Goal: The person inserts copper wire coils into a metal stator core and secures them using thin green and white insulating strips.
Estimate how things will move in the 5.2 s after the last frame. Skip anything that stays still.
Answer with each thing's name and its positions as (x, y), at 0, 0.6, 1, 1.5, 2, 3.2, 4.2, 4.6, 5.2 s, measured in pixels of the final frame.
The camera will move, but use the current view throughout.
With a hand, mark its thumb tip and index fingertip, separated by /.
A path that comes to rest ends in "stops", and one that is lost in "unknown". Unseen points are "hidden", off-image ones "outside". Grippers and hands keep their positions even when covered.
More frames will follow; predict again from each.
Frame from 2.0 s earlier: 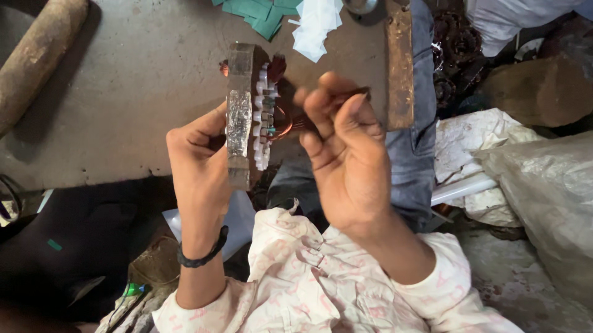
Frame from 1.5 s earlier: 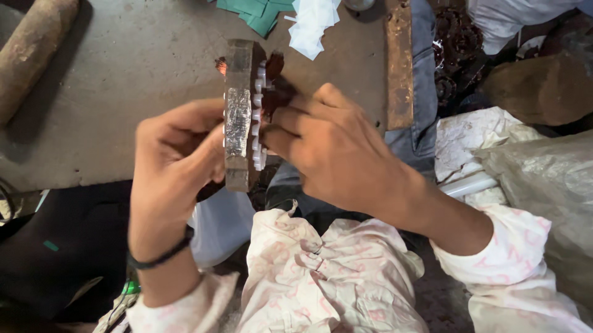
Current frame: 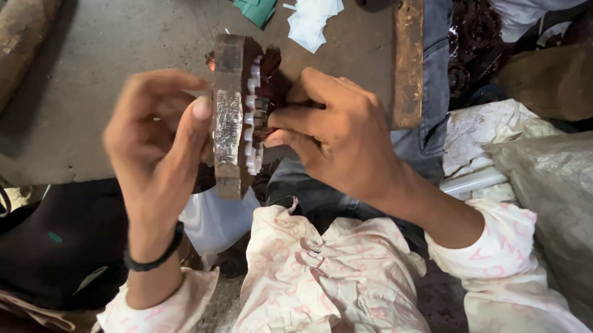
metal stator core: (233, 117) (221, 115) (206, 87) (235, 97) (227, 97) (230, 109) (246, 102) (240, 103) (240, 105)
copper wire coil: (267, 128) (262, 130) (257, 111) (270, 105) (272, 107) (267, 102) (279, 114) (274, 115) (273, 115)
white insulating strip: hidden hidden hidden hidden hidden hidden hidden (318, 85) (316, 104)
left hand: (202, 105)/(191, 96) (206, 132)/(214, 119) (231, 162)/(220, 103) (205, 126)/(219, 97) (201, 110)/(215, 99) (225, 131)/(225, 117) (246, 168)/(227, 130) (250, 154)/(227, 127) (249, 159)/(225, 125)
right hand: (261, 144)/(271, 119) (259, 154)/(272, 122) (254, 146)/(268, 109) (267, 124)/(272, 112) (268, 128)/(270, 111) (269, 130)/(272, 121) (312, 99)/(315, 70) (323, 124)/(332, 88) (314, 150)/(319, 115)

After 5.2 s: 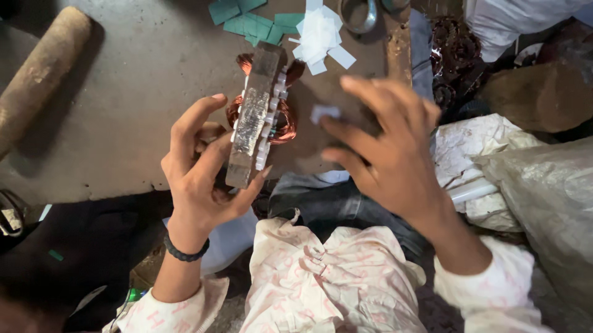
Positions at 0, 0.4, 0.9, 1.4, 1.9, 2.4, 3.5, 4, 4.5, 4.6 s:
metal stator core: (256, 116) (257, 114) (259, 112) (261, 110) (265, 114) (265, 116) (263, 119) (258, 111) (264, 106) (264, 105)
copper wire coil: (285, 125) (287, 124) (288, 124) (288, 122) (289, 113) (291, 114) (291, 118) (289, 113) (288, 127) (284, 128)
white insulating strip: (324, 114) (351, 163) (348, 165) (306, 152) (276, 140) (274, 138) (275, 142) hidden hidden hidden
left hand: (262, 165)/(243, 134) (263, 165)/(245, 132) (263, 164)/(246, 132) (266, 163)/(245, 130) (269, 164)/(248, 131) (267, 166)/(249, 135) (248, 159)/(241, 132) (258, 165)/(238, 128) (233, 163)/(254, 69) (232, 164)/(257, 78)
right hand: (323, 156)/(326, 124) (362, 166)/(354, 157) (368, 166)/(354, 152) (329, 152)/(314, 139) (284, 148)/(282, 134) (285, 150)/(281, 136) (286, 143)/(285, 135) (285, 144)/(286, 131) (291, 158)/(302, 118) (285, 172)/(294, 130)

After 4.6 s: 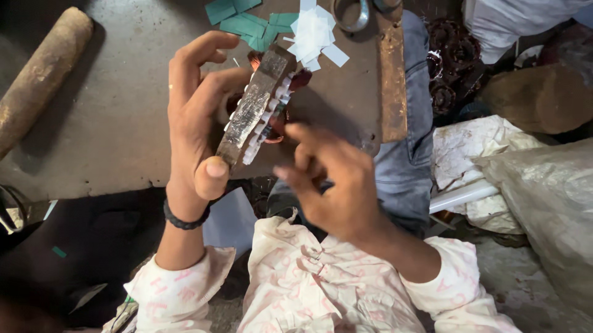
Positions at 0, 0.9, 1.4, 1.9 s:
metal stator core: (257, 105) (279, 55) (276, 63) (248, 119)
left hand: (220, 163)/(250, 78) (238, 63)/(253, 73) (224, 81)/(253, 82) (191, 196)/(142, 123)
right hand: (279, 171)/(288, 130) (313, 99)/(296, 86) (306, 111)/(302, 95) (364, 136)/(368, 91)

